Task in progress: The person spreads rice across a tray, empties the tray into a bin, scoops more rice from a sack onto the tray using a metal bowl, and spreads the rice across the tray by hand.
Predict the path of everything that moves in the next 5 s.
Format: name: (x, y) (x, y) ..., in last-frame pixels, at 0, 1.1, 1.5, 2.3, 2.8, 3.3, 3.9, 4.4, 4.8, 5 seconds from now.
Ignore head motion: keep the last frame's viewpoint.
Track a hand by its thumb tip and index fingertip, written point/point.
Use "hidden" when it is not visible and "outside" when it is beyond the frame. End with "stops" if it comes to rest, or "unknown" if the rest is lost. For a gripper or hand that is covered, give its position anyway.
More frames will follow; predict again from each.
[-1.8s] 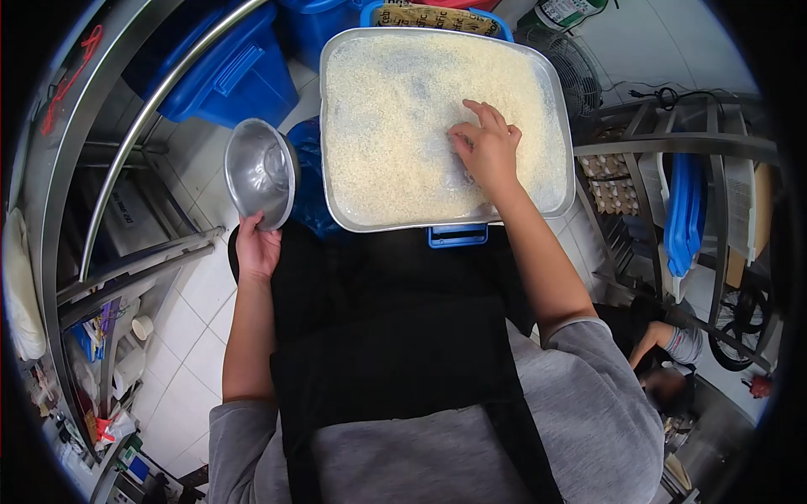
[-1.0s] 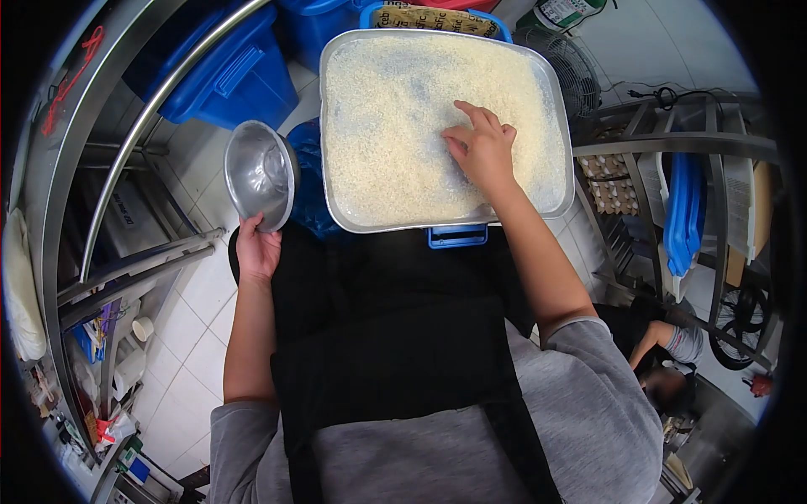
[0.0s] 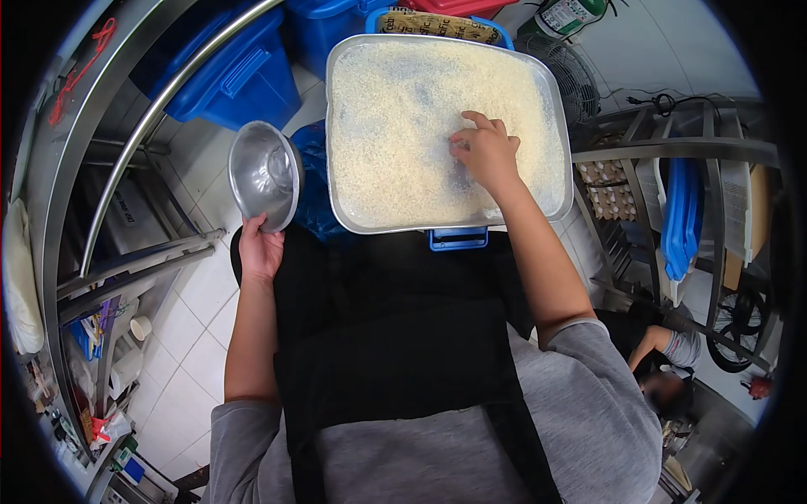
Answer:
small metal bowl: (265, 175) (266, 170) (159, 118) (194, 82) (192, 88) (197, 82) (196, 81) (198, 79) (187, 77) (185, 78)
left hand: (263, 214)/(256, 197) (250, 216)/(239, 192) (93, 137)/(96, 119) (156, 43)/(168, 23) (150, 43)/(158, 28) (154, 36)/(166, 18) (156, 33)/(165, 16) (155, 33)/(167, 16) (157, 45)/(159, 30) (158, 44)/(158, 33)
right hand: (461, 153)/(457, 148) outside (459, 82)/(455, 70) (470, 125)/(475, 102) (428, 154)/(434, 120) (449, 116)/(447, 101) (450, 123)/(438, 108) (442, 113)/(436, 106) (445, 111)/(446, 107) (447, 113)/(449, 110)

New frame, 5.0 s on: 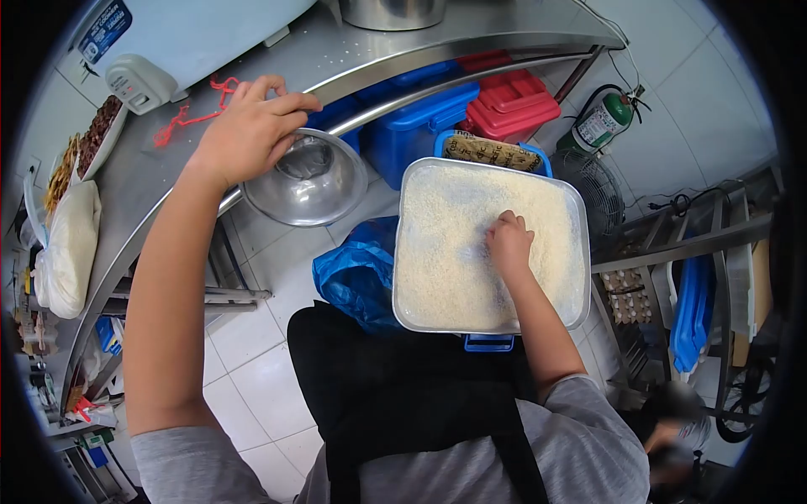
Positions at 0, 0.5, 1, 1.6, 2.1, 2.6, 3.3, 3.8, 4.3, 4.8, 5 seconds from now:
right hand: (492, 236)/(494, 234) (510, 233)/(507, 229) (493, 235)/(491, 232) (469, 139)/(474, 134) (465, 105)/(466, 89) (467, 248)/(471, 216) (500, 204)/(514, 182) (520, 221)/(529, 198) (532, 260)/(544, 237) (515, 202)/(528, 182) (469, 234)/(473, 208)

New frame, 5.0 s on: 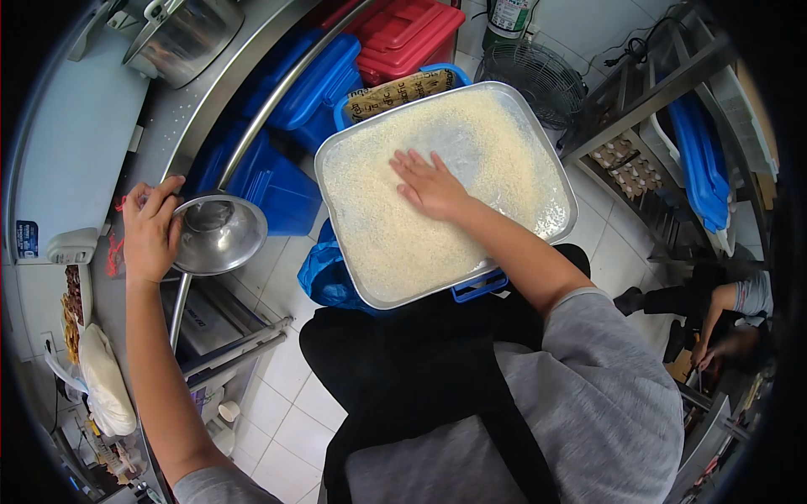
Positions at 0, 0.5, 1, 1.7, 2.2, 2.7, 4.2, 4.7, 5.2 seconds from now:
small metal bowl: (218, 234) (217, 234) (219, 234) (217, 234) (218, 234) (218, 232) (218, 231) (246, 220) (186, 278)
rectangular metal tray: (445, 193) (445, 193) (445, 193) (445, 193) (445, 193) (445, 193) (445, 193) (444, 181) (498, 156)
left hand: (173, 217)/(174, 203) (173, 218)/(174, 202) (173, 218)/(174, 203) (172, 217)/(174, 200) (171, 216)/(174, 199) (171, 217)/(173, 200) (173, 214)/(173, 198) (192, 223)/(187, 212) (135, 291)/(134, 289)
right hand: (401, 189)/(395, 161) (426, 169)/(424, 140) (469, 129)/(476, 104) (462, 187)/(464, 154) unknown

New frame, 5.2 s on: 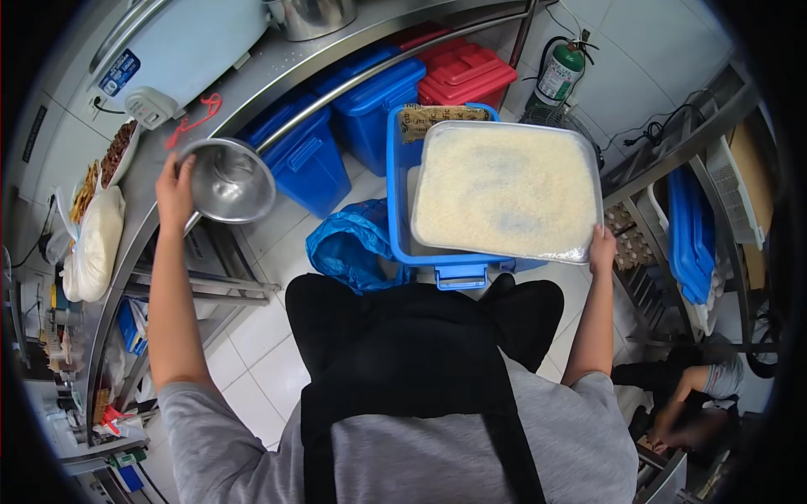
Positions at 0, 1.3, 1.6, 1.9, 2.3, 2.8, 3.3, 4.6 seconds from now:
small metal bowl: (228, 180) (209, 154) (209, 154) (209, 154) (213, 153) (136, 169) (137, 179) (137, 179)
rectangular metal tray: (507, 190) (492, 154) (471, 158) (546, 152) (457, 170) (447, 175) (442, 177) (452, 181)
left hand: (192, 158)/(189, 159) (180, 140)/(181, 138) (179, 141)/(181, 138) (179, 141)/(181, 138) (180, 142)/(181, 137) (122, 200)/(131, 199) (305, 244)/(271, 237) (323, 227)/(321, 229)
right hand: (595, 224)/(592, 225) (566, 160)/(563, 138) (548, 165)/(545, 141) (632, 180)/(637, 167) (562, 203)/(557, 204) (543, 202)/(546, 192) (491, 186)/(492, 161) (380, 246)/(360, 226)

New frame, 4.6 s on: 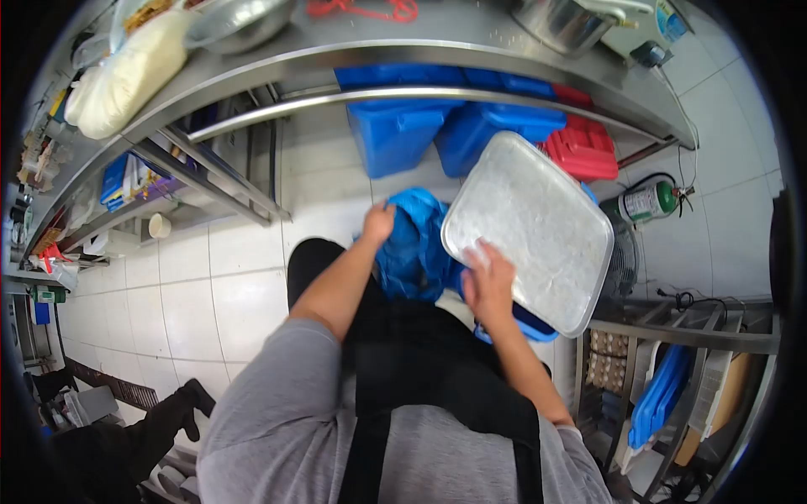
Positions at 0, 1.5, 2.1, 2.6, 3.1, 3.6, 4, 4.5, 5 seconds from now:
small metal bowl: (242, 23) (509, 242) (571, 248) stops
blue woven rice sack: (412, 246) (453, 285) (401, 236) (398, 256) (381, 258) (387, 278) (393, 274) (342, 234) (343, 232)
left hand: (393, 203)/(386, 201) (472, 244)/(495, 225) (410, 227)/(401, 216) (378, 267)/(376, 264) (391, 279)/(392, 241) (368, 260)/(368, 261) (368, 246)/(383, 247) (211, 203)/(255, 163) (33, 204)/(41, 140)
right hand: (466, 276)/(467, 250) (532, 276)/(538, 255) (587, 300)/(602, 293) (397, 262)/(423, 234) (408, 263)/(405, 264) (402, 279)/(412, 255) (395, 286)/(401, 256) (440, 304)/(472, 281) (344, 285)/(328, 269)

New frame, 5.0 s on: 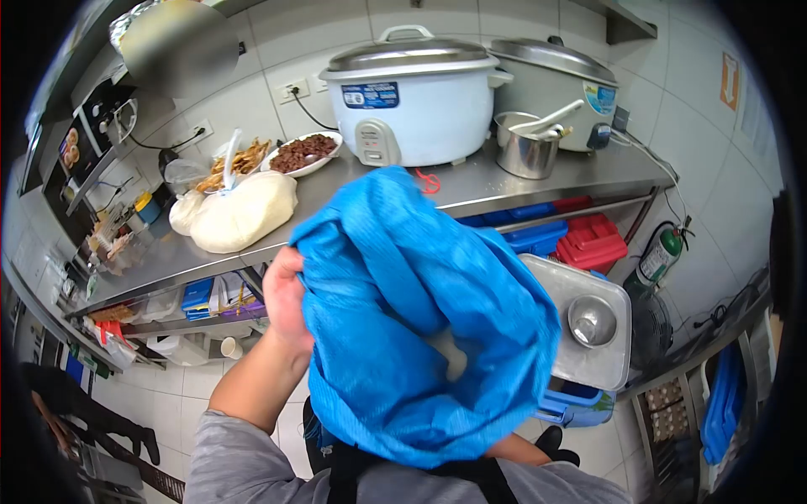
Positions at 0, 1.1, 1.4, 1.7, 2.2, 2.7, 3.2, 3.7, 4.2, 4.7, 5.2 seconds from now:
small metal bowl: (591, 320) (591, 320) (591, 320) (591, 320) (591, 320) (591, 320) (591, 320) (527, 379) (535, 329) (518, 320) (483, 300)
rectangular metal tray: (576, 321) (576, 321) (576, 321) (576, 321) (576, 321) (551, 331) (510, 349) (522, 283) stops
blue woven rice sack: (422, 318) (341, 148) (345, 159) (357, 164) (354, 163) (354, 170) (352, 167) (325, 182) (352, 182) (350, 159) (358, 165)
open blue plastic bin: (574, 401) (574, 401) (574, 401) (574, 401) (552, 390) (540, 398) (508, 416) (504, 337) stops
left hand: (298, 253)/(339, 232) (258, 86)/(277, 88) (281, 162)/(300, 167) (291, 162)/(300, 176) (295, 158)/(304, 172) (297, 159)/(305, 169) (296, 156)/(304, 170) (306, 146)/(312, 155) (299, 183)/(296, 179) (269, 140)/(293, 136) (365, 208)/(351, 183)
right hand: (418, 374)/(404, 369) (355, 258)/(343, 216) (345, 199)/(347, 176) (386, 318)/(381, 293) (504, 381)/(517, 376) (485, 392)/(500, 388) (445, 419)/(444, 413) (541, 351)/(537, 351) (559, 303)/(569, 286) (368, 191)/(353, 152) (374, 202)/(366, 148)

